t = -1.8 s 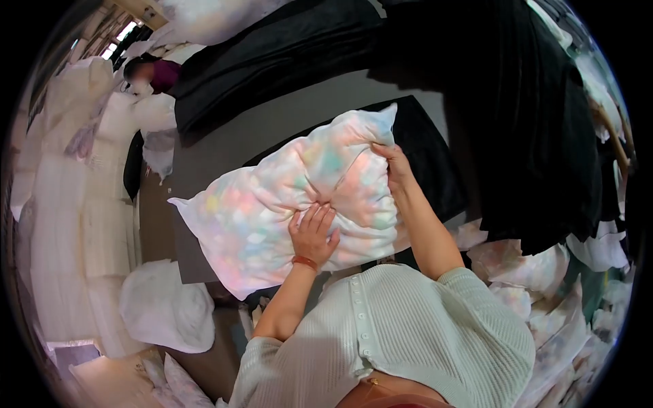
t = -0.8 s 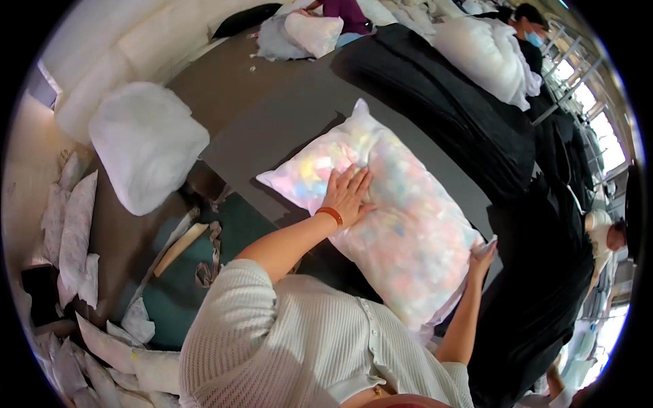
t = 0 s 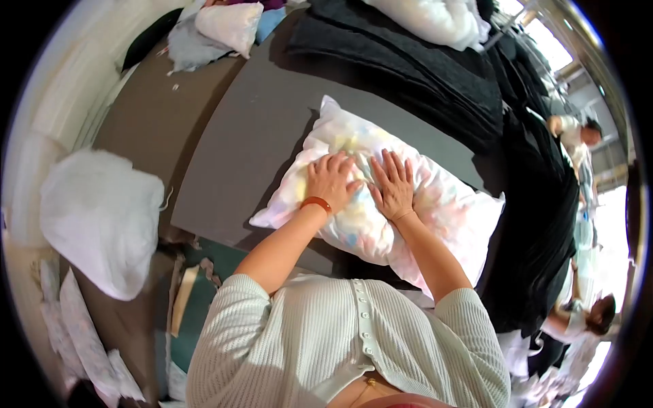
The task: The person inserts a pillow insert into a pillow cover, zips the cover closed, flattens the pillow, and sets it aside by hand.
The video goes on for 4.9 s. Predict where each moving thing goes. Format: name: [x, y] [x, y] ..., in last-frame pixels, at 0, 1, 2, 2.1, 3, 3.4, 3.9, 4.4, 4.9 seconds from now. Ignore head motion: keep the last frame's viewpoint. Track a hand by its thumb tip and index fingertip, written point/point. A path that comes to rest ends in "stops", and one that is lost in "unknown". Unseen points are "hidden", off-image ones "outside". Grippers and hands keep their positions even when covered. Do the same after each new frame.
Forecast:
white pillow insert with pastel filling: [382, 199] [407, 230] [398, 228] [401, 230] [398, 217] [407, 211] [409, 216] [431, 211] [415, 206]
left hand: [358, 182]/[352, 159] [368, 207]/[371, 191] [362, 181]/[372, 174] [359, 189]/[362, 172] [316, 151]/[332, 147] [395, 198]/[409, 160] [395, 210]/[401, 188] [433, 196]/[439, 169] [385, 206]/[395, 186]
right hand: [371, 185]/[376, 158] [380, 193]/[374, 193] [394, 174]/[374, 180] [373, 169]/[361, 177] [402, 191]/[389, 170] [440, 221]/[457, 198] [425, 206]/[439, 185] [443, 209]/[452, 180] [412, 213]/[422, 184]

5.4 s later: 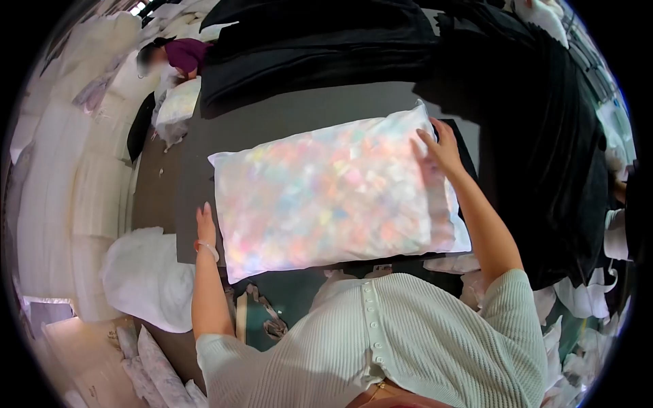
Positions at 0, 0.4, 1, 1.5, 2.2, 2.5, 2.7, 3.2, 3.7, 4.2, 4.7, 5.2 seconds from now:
white pillow insert with pastel filling: [332, 194] [321, 182] [350, 176] [434, 230] [355, 197] [341, 196] [352, 208] [349, 193] [366, 198] [380, 193] [372, 194] [366, 186]
black plush pillow cover: [459, 153] [459, 153] [459, 153] [351, 199] [325, 195] [314, 167] [307, 173] [398, 119] [449, 138] [455, 129] [408, 132] [422, 128]
left hand: [213, 205]/[203, 201] [298, 199]/[273, 177] [358, 228]/[364, 189] [337, 190]/[339, 181] [332, 130]/[339, 133] [323, 104]/[323, 97] [327, 119]/[330, 107] [352, 124]/[358, 113] [428, 135]/[430, 128] [431, 126]/[432, 115] [426, 145]/[426, 137] [412, 138]/[410, 132]
right hand: [420, 133]/[433, 116] [358, 163]/[353, 137] [388, 180]/[383, 170] [478, 243]/[483, 228] [382, 192]/[389, 186] [348, 185]/[359, 180] [348, 181]/[360, 177] [413, 163]/[459, 153] [404, 156]/[408, 150] [392, 164]/[413, 145] [395, 141]/[407, 137] [419, 123]/[429, 125]

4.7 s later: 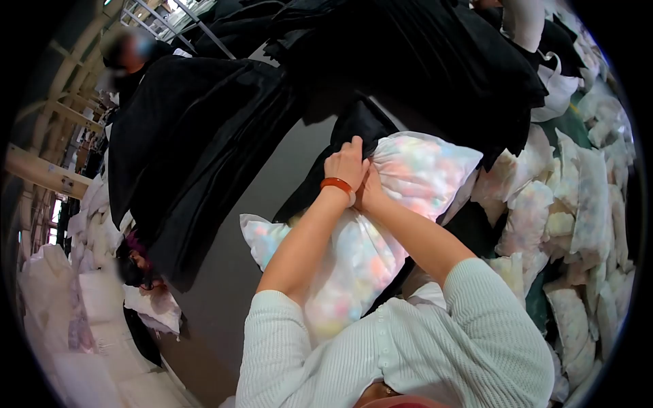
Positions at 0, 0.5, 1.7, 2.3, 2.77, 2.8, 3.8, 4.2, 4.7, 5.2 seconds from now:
white pillow insert with pastel filling: [362, 226] [351, 225] [340, 249] [353, 262] [340, 273] [339, 272] [388, 203] [387, 161] [362, 156] [343, 165]
black plush pillow cover: [337, 158] [337, 144] [307, 189] [271, 256] [269, 266] [269, 262] [351, 159] [351, 159] [371, 206] [365, 198]
left hand: [360, 154]/[354, 149] [346, 160]/[340, 158] [277, 249]/[270, 244] [280, 282]/[275, 282] [278, 298]/[275, 298] [277, 298]/[275, 298] [445, 220]/[445, 182] [385, 154]/[372, 115] [351, 146]/[342, 112] [318, 149]/[327, 112]
right hand: [337, 175]/[341, 163] [337, 144]/[345, 137] [301, 249]/[277, 223] [301, 263]/[300, 259] [286, 283]/[291, 279] [284, 284]/[289, 279] [446, 150]/[440, 152] [423, 143]/[415, 148] [362, 195]/[354, 185] [347, 173]/[346, 173]

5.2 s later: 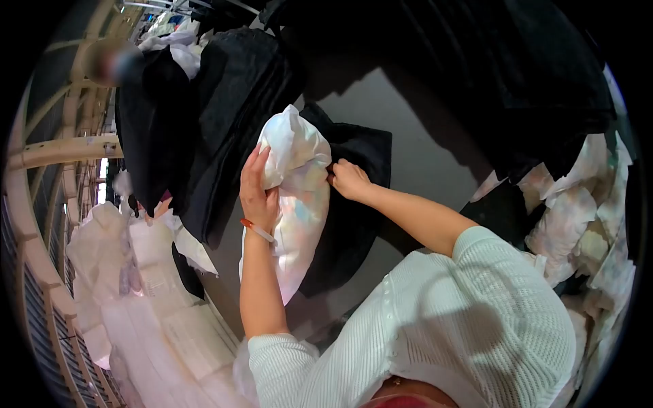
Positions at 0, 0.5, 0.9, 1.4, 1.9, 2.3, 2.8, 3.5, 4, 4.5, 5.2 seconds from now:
white pillow insert with pastel filling: [291, 204] [292, 221] [281, 238] [281, 236] [305, 231] [309, 229] [308, 216] [308, 204] [307, 207] [305, 237] [266, 225]
black plush pillow cover: [342, 209] [344, 217] [351, 220] [337, 236] [327, 204] [336, 197] [350, 184] [351, 171] [352, 181] [338, 195] [325, 212]
left hand: [271, 183]/[268, 149] [293, 194]/[295, 167] [291, 193]/[294, 167] [268, 201]/[273, 185] [363, 192]/[364, 184] [370, 195]/[377, 187] [377, 161]/[377, 148] [382, 150]/[382, 130] [367, 159]/[372, 146] [330, 197]/[335, 176] [270, 245]/[270, 216]
right hand: [329, 177]/[331, 173] [337, 170]/[337, 166] [333, 155]/[336, 157] [333, 166]/[326, 168] [346, 212]/[357, 203] [359, 193]/[372, 194] [422, 132]/[426, 134] [413, 153]/[424, 160] [364, 171]/[374, 179] [366, 172]/[372, 178] [323, 254]/[313, 238]

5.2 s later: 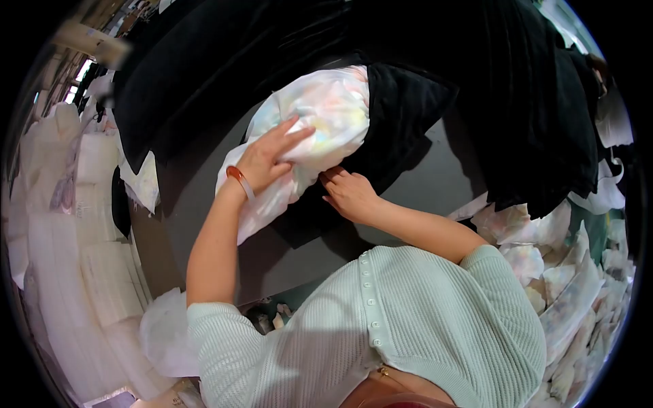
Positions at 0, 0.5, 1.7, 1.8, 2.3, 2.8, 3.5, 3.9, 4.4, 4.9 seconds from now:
white pillow insert with pastel filling: [298, 138] [302, 152] [250, 210] [248, 207] [244, 184] [250, 191] [297, 169] [306, 179] [269, 190] [255, 202]
black plush pillow cover: [362, 153] [356, 157] [314, 207] [306, 208] [294, 195] [244, 214] [233, 212] [238, 196] [269, 197] [257, 246]
left hand: [286, 165]/[312, 129] [327, 184]/[346, 177] [285, 237]/[274, 228] [290, 231]/[276, 221] [270, 208]/[255, 204] [244, 234]/[243, 236] [236, 236]/[242, 236] [256, 228]/[249, 227] [253, 215]/[246, 219] [291, 232]/[278, 230]
right hand: [325, 202]/[320, 182] [311, 225]/[319, 217] [258, 229]/[226, 232] [250, 207]/[221, 206] [247, 179]/[218, 170] [270, 210]/[244, 210] [294, 233]/[293, 229] [294, 233]/[292, 232] [307, 193]/[272, 202] [300, 217]/[274, 207]

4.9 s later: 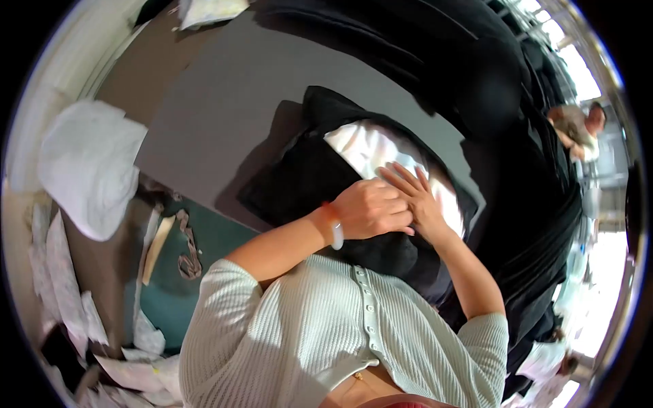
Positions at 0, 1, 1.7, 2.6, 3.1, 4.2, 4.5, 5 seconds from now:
white pillow insert with pastel filling: [386, 165] [364, 150] [415, 168] [421, 228] [386, 163] [429, 227] [440, 233] [418, 222]
black plush pillow cover: [352, 199] [328, 178] [378, 188] [380, 187] [365, 177] [385, 181] [394, 187] [408, 209]
left hand: [408, 230]/[401, 217] [400, 201]/[378, 191] [400, 173]/[401, 167] [349, 141]/[338, 126] [356, 148]/[363, 138] [364, 147]/[361, 147] [378, 176]/[376, 175] [407, 181]/[398, 182]
right hand: [390, 212]/[379, 181] [351, 187]/[341, 175] [412, 126]/[415, 123] [379, 151]/[386, 158] [371, 110]/[375, 113] [368, 135]/[375, 149] [373, 141]/[376, 143] [413, 203]/[431, 185]

